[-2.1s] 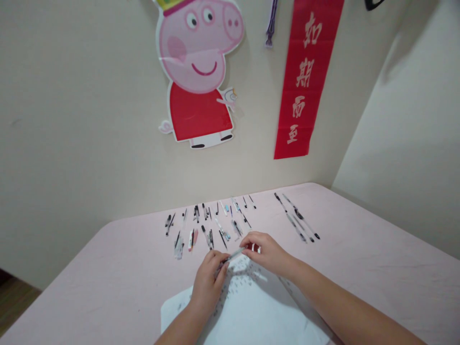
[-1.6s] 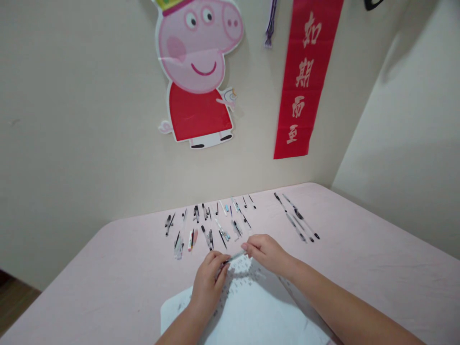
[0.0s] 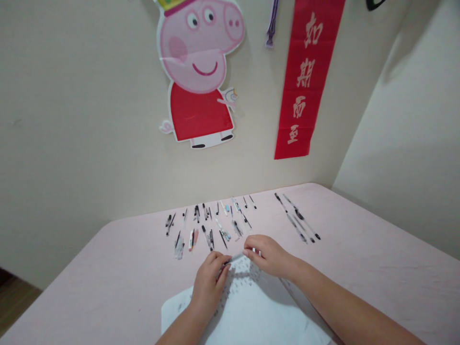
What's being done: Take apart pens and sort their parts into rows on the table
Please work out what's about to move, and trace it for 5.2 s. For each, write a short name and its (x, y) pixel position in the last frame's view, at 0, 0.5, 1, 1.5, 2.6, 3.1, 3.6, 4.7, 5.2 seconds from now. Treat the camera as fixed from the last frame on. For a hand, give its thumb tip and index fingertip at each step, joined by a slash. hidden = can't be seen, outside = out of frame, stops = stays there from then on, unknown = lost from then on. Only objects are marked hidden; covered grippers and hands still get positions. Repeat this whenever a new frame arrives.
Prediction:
gray translucent gel pen: (236, 257) (234, 259) (234, 258) (228, 254) (241, 268) (240, 268) hidden (262, 276) (262, 275)
left hand: (228, 265)/(233, 261) (228, 265)/(232, 262) (225, 264)/(229, 261) (225, 262)/(227, 257) (246, 295)/(247, 267) (247, 301)/(246, 272) (241, 289)/(248, 281) (229, 284)/(244, 282) (229, 285)/(244, 282)
right hand: (245, 251)/(248, 257) (244, 251)/(250, 260) (243, 251)/(250, 261) (242, 243)/(244, 250) (248, 258)/(230, 244) (246, 260)/(229, 249) unknown

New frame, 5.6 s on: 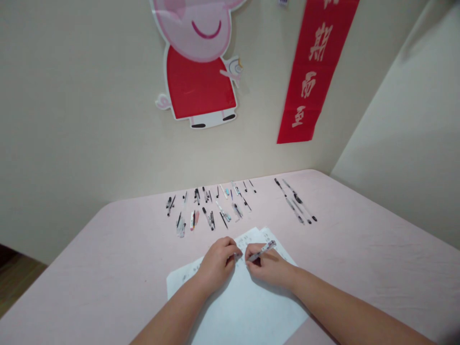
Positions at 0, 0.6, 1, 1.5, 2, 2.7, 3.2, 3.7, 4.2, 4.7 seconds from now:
gray translucent gel pen: (262, 251) (262, 252) (261, 252) (263, 249) (268, 256) (256, 239) (261, 220) (272, 189) stops
right hand: (252, 263)/(249, 266) (252, 264)/(250, 266) (253, 263)/(251, 266) (253, 261)/(250, 264) (252, 249)/(245, 244) (251, 250)/(249, 233) (260, 225)/(262, 205) (273, 193)/(272, 191) unknown

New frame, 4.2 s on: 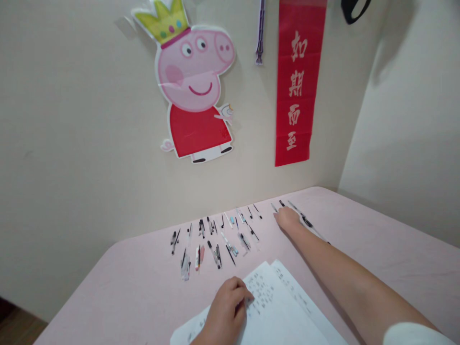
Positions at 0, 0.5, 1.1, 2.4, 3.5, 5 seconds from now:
clear pen with black grip: (300, 214) (298, 211) (283, 208) stops
clear pen barrel: hidden hidden hidden hidden (265, 220) (224, 275)
left hand: (239, 306)/(255, 302) (239, 305)/(255, 302) (239, 304)/(255, 301) (239, 306)/(256, 301) (240, 305)/(257, 302) (233, 274)/(233, 274)

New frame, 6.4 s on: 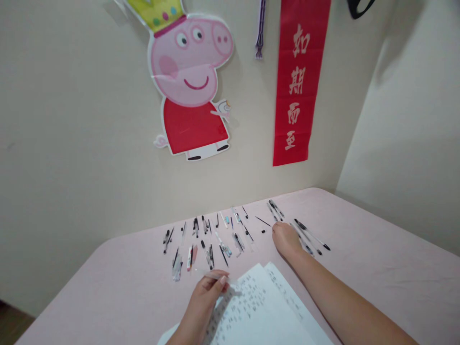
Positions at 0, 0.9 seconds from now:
clear pen barrel: (216, 278) (201, 269)
left hand: (226, 276)/(227, 276) (212, 267)/(209, 266)

